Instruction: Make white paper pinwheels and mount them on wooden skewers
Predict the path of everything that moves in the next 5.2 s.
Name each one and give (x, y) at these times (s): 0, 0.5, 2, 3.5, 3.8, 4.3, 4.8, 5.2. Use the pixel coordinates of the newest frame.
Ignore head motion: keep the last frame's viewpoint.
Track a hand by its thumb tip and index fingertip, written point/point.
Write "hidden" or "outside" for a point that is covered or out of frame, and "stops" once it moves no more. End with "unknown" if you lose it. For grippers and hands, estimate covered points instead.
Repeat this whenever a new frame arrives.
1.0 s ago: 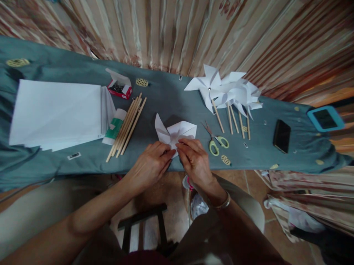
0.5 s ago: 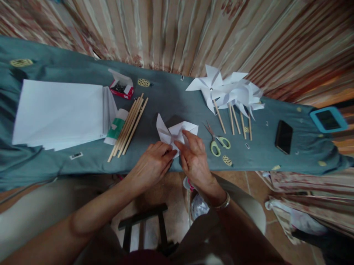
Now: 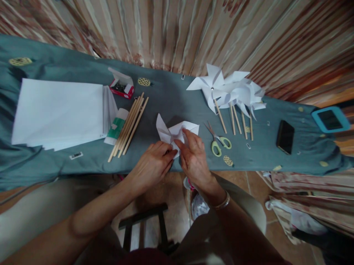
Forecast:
white paper pinwheel: (175, 138) (175, 139) (177, 145) (177, 141) (177, 141) (176, 140) stops
left hand: (173, 159)/(176, 155) (172, 161)/(175, 155) (176, 173)/(178, 170) (169, 158)/(170, 157) (170, 160)/(170, 159) (171, 158)/(169, 159) (170, 157)/(169, 157) (172, 160)/(177, 152)
right hand: (182, 150)/(173, 142) (180, 148)/(171, 142) (197, 152)/(196, 141) (199, 157)/(187, 153) (190, 159)/(184, 159) (189, 160)/(185, 158) (187, 157)/(180, 154) (183, 155)/(176, 149)

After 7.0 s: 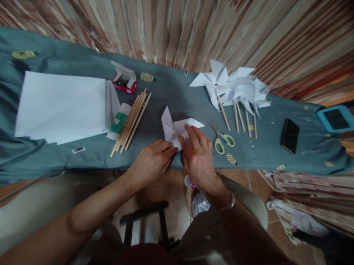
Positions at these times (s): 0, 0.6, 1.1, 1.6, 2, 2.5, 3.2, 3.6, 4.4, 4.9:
left hand: (173, 155)/(176, 153) (173, 155)/(175, 153) (172, 154)/(176, 150) (158, 134)/(158, 125) (156, 131)/(157, 119) (159, 138)/(161, 127) (162, 137)/(164, 120) (172, 149)/(178, 142) (177, 152)/(180, 146) (178, 153)/(181, 146)
right hand: (184, 148)/(177, 138) (183, 147)/(176, 137) (188, 146)/(177, 137) (186, 143)/(175, 137) (187, 144)/(175, 136) (187, 144)/(175, 135) (188, 145)/(176, 134) (186, 144)/(175, 134) (192, 138)/(184, 126) (183, 132)/(188, 122)

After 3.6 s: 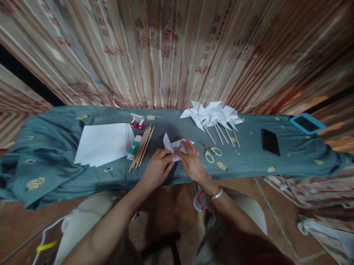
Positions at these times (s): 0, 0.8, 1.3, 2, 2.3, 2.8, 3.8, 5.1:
white paper pinwheel: (175, 150) (176, 151) (177, 151) (176, 151) (175, 151) (178, 146) (173, 146) (174, 137)
left hand: (173, 161)/(177, 157) (177, 165)/(179, 160) (178, 165)/(180, 160) (178, 166)/(181, 160) (178, 166)/(181, 160) (165, 148)/(158, 136) (175, 148)/(174, 146) (178, 138)/(173, 136)
right hand: (184, 159)/(175, 152) (186, 153)/(180, 145) (180, 149)/(183, 142) (179, 151)/(181, 140) (179, 151)/(182, 138) (179, 145)/(186, 135) (176, 145)/(180, 132) (182, 143)/(181, 144)

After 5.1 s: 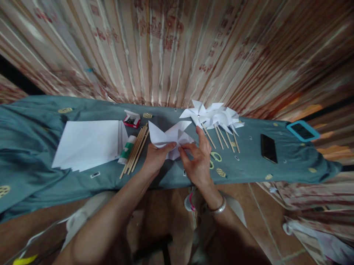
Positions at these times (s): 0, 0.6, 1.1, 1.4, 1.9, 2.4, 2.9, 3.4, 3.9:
white paper pinwheel: (173, 141) (171, 140) (119, 118) (80, 113) (49, 118) (48, 120) (68, 121) (121, 123) (150, 126)
left hand: (179, 143)/(173, 139) (174, 142)/(168, 138) (124, 121)/(117, 119) (89, 115)/(74, 107) (57, 120)/(38, 113) (55, 122)/(43, 115) (74, 121)/(65, 117) (126, 123)/(120, 121) (153, 126)/(147, 123)
right hand: (182, 148)/(180, 148) (184, 147)/(183, 142) (189, 146)/(187, 141) (171, 151)/(166, 148) (133, 124)/(130, 126) (129, 124)/(129, 125) (137, 126)/(137, 133) (165, 147)/(168, 148) (176, 147)/(174, 147)

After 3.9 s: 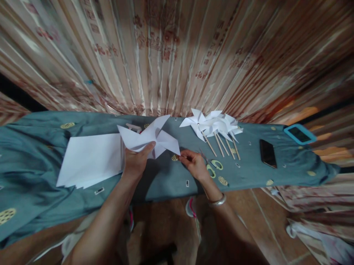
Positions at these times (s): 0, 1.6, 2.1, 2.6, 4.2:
white paper pinwheel: (153, 141) (171, 149) (170, 150) (169, 151) (174, 153)
left hand: (157, 142)/(150, 138) (173, 151)/(170, 149) unknown
right hand: (179, 158)/(177, 158) (177, 154)/(176, 153) (176, 154)/(176, 153) (176, 155)/(177, 153) (177, 158)/(187, 136)

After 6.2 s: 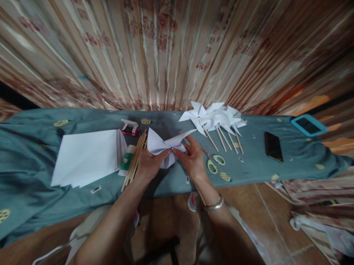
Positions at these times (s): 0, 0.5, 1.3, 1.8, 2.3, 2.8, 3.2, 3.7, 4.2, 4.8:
white paper pinwheel: (170, 147) (168, 147) (168, 147) (169, 147) (170, 147) (170, 152) (171, 155) (176, 155) (188, 151) (190, 152)
small metal thumbtack: (172, 149) (170, 149) (170, 149) (170, 149) (171, 149) (171, 154) (172, 157) (176, 156) (189, 153) (192, 153)
left hand: (171, 150)/(167, 146) (170, 150)/(166, 146) (170, 150)/(166, 146) (169, 150)/(166, 146) (169, 149)/(166, 146) (172, 155)/(168, 152) (171, 157)/(170, 156) (171, 160)/(172, 155) (146, 148)/(149, 141) (149, 145)/(151, 142)
right hand: (172, 150)/(181, 135) (171, 149)/(179, 137) (170, 149)/(176, 141) (171, 149)/(176, 143) (172, 148)/(176, 142) (172, 154)/(178, 144) (172, 160)/(178, 147) (176, 157)/(182, 149) (190, 153)/(193, 146) (193, 154)/(196, 146)

